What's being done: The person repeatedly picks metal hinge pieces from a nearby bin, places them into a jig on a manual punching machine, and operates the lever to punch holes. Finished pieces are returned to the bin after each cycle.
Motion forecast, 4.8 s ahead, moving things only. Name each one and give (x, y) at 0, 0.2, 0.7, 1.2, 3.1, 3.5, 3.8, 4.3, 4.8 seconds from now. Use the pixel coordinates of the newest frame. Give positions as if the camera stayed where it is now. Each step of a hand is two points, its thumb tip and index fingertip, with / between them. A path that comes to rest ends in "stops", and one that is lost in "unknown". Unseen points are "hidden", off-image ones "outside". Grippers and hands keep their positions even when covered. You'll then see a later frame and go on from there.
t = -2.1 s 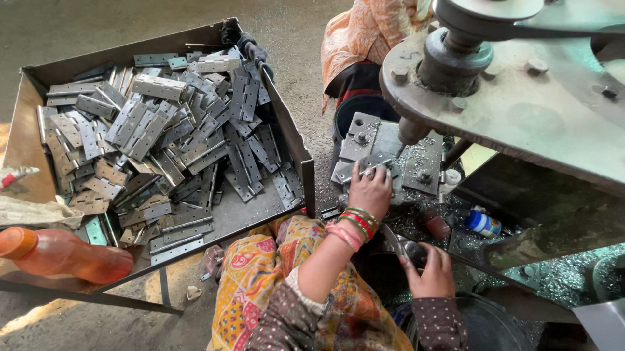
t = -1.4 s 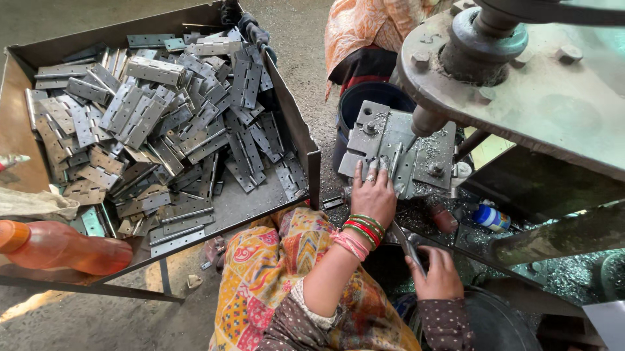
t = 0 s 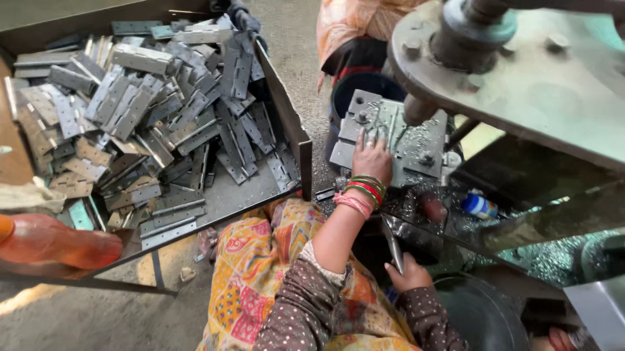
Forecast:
metal machine lever: (394, 250) (399, 245) (397, 255) (393, 253) hidden hidden (409, 242) (404, 243) (403, 240)
steel hinge: (236, 145) (236, 145) (236, 145) (236, 145) (242, 135) (238, 143) (264, 132) (387, 176) (392, 159)
left hand: (383, 164)/(382, 163) (385, 163)/(383, 154) (383, 164)/(383, 159) (381, 150)/(380, 150) (246, 155)/(225, 143) (244, 154)/(225, 150) (261, 153)/(247, 139) (374, 196)/(359, 180) (389, 187)/(381, 171)
right hand: (384, 271)/(401, 266) (388, 262)/(410, 256) (388, 267)/(407, 260) (383, 268)/(398, 262) unknown

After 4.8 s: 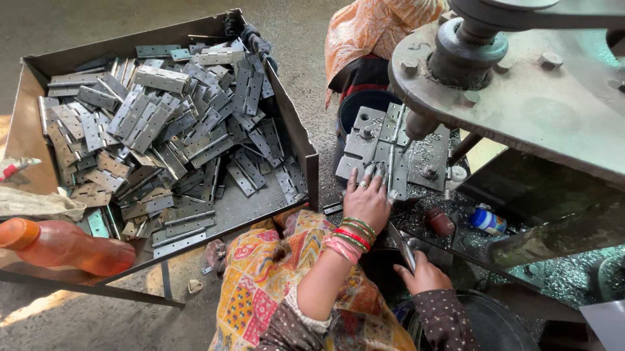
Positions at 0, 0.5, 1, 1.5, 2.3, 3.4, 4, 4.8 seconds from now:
metal machine lever: (405, 253) (397, 269) (396, 266) (399, 265) (402, 267) (407, 249) (405, 250) (404, 255)
steel hinge: (392, 171) (391, 168) (390, 157) (392, 145) (391, 135) (366, 165) (391, 173) (390, 170)
left hand: (389, 198)/(381, 182) (384, 195)/(378, 182) (384, 179)/(380, 171) (386, 172)/(384, 163) (385, 162)/(385, 158) (388, 180)/(387, 171) (387, 192)/(382, 179) (382, 194)/(378, 181)
right hand: (397, 266)/(417, 256) (391, 281)/(407, 271) (392, 278)/(409, 273) (392, 280)/(411, 274) (390, 276)/(410, 268) (408, 255)/(427, 243) (394, 273)/(420, 264) (397, 273)/(417, 268)

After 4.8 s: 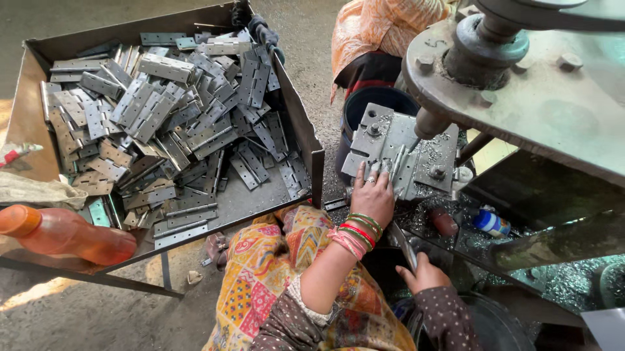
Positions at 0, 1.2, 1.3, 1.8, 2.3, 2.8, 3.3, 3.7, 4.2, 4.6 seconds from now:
metal machine lever: (407, 253) (404, 258) (398, 264) (404, 260) (431, 257) (425, 239) (429, 254) (424, 264) (419, 265) (414, 261)
steel hinge: (397, 168) (403, 141) (403, 141) (402, 131) (409, 132) stops
steel hinge: (248, 166) (248, 166) (248, 166) (248, 166) (248, 166) (242, 149) (265, 168) (300, 147) (320, 156) (346, 162)
left hand: (389, 191)/(385, 178) (395, 170)/(395, 161) (395, 170)/(395, 159) (397, 157)/(395, 151) (340, 176)/(335, 159) (255, 160)/(226, 148) (255, 165)/(236, 162) (282, 151)/(268, 139) (306, 156)/(292, 148) (334, 154)/(318, 146)
right hand: (400, 271)/(419, 266) (394, 272)/(414, 267) (390, 277)/(408, 272) (394, 273)/(415, 268) (420, 267)/(441, 256) (423, 226)/(444, 215) (422, 240)/(441, 227) (421, 272)/(442, 256) (416, 272)/(435, 257) (412, 268)/(428, 254)

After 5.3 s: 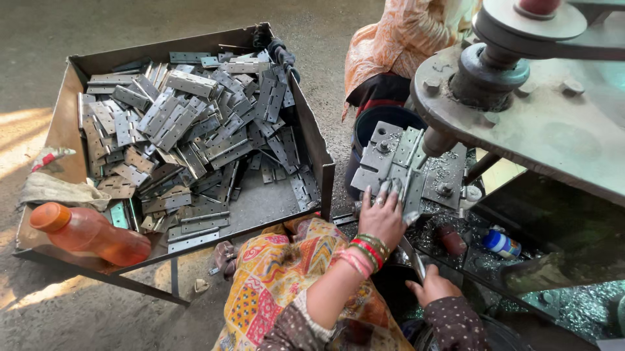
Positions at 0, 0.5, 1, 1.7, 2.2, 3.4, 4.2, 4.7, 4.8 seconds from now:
metal machine lever: (417, 263) (405, 282) (414, 264) (405, 278) (411, 270) (415, 253) (416, 256) (412, 270) (405, 277)
steel hinge: (405, 190) (406, 181) (408, 167) (409, 154) (412, 143) (411, 174) (405, 189) (405, 178) (405, 177)
left hand: (413, 215)/(398, 197) (404, 201)/(397, 186) (405, 183)/(397, 171) (402, 179)/(401, 169) (405, 166)/(403, 163) (411, 190)/(408, 187) (402, 214)/(393, 191) (399, 193)/(396, 178) (399, 192)/(396, 178)
right hand: (409, 283)/(432, 278) (399, 292)/(415, 286) (404, 281)/(423, 279) (397, 290)/(415, 285) (401, 284)/(421, 282) (421, 261)/(441, 248) (420, 265)/(436, 251) (402, 280)/(426, 268) (396, 285)/(417, 276)

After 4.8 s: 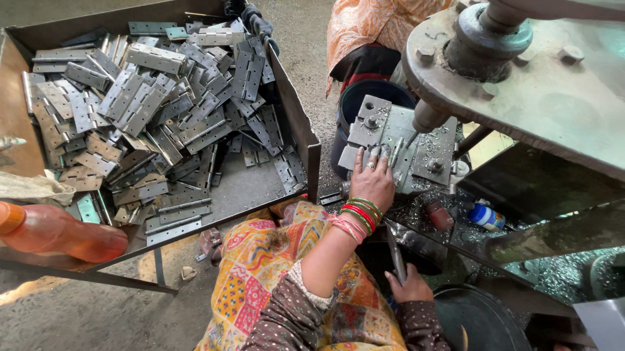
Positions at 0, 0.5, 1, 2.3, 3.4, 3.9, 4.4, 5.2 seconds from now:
metal machine lever: (396, 260) (405, 246) (404, 241) (395, 258) hidden hidden (427, 238) (419, 240)
steel hinge: (394, 160) (395, 146) (396, 146) (397, 125) stops
steel hinge: hidden hidden hidden hidden (189, 172) (188, 146) (223, 161) (249, 185)
left hand: (389, 176)/(385, 162) (390, 165)/(386, 152) (388, 168)/(383, 159) (391, 146)/(389, 141) (314, 166)/(309, 154) (215, 156)/(193, 148) (234, 166)/(233, 154) (263, 195)/(264, 179)

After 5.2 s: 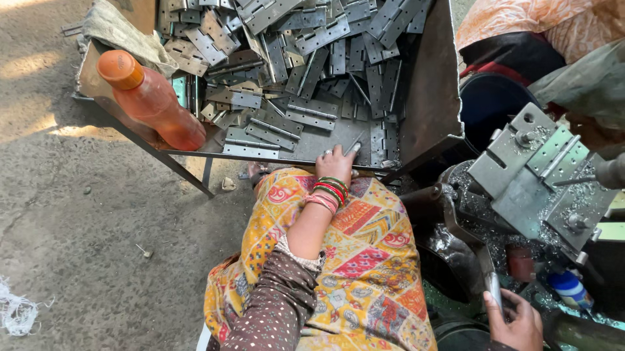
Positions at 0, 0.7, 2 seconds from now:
steel hinge: (349, 153) (347, 156) (558, 230)
left hand: (347, 166)/(355, 150) (336, 156)/(342, 144) (488, 239)/(482, 205)

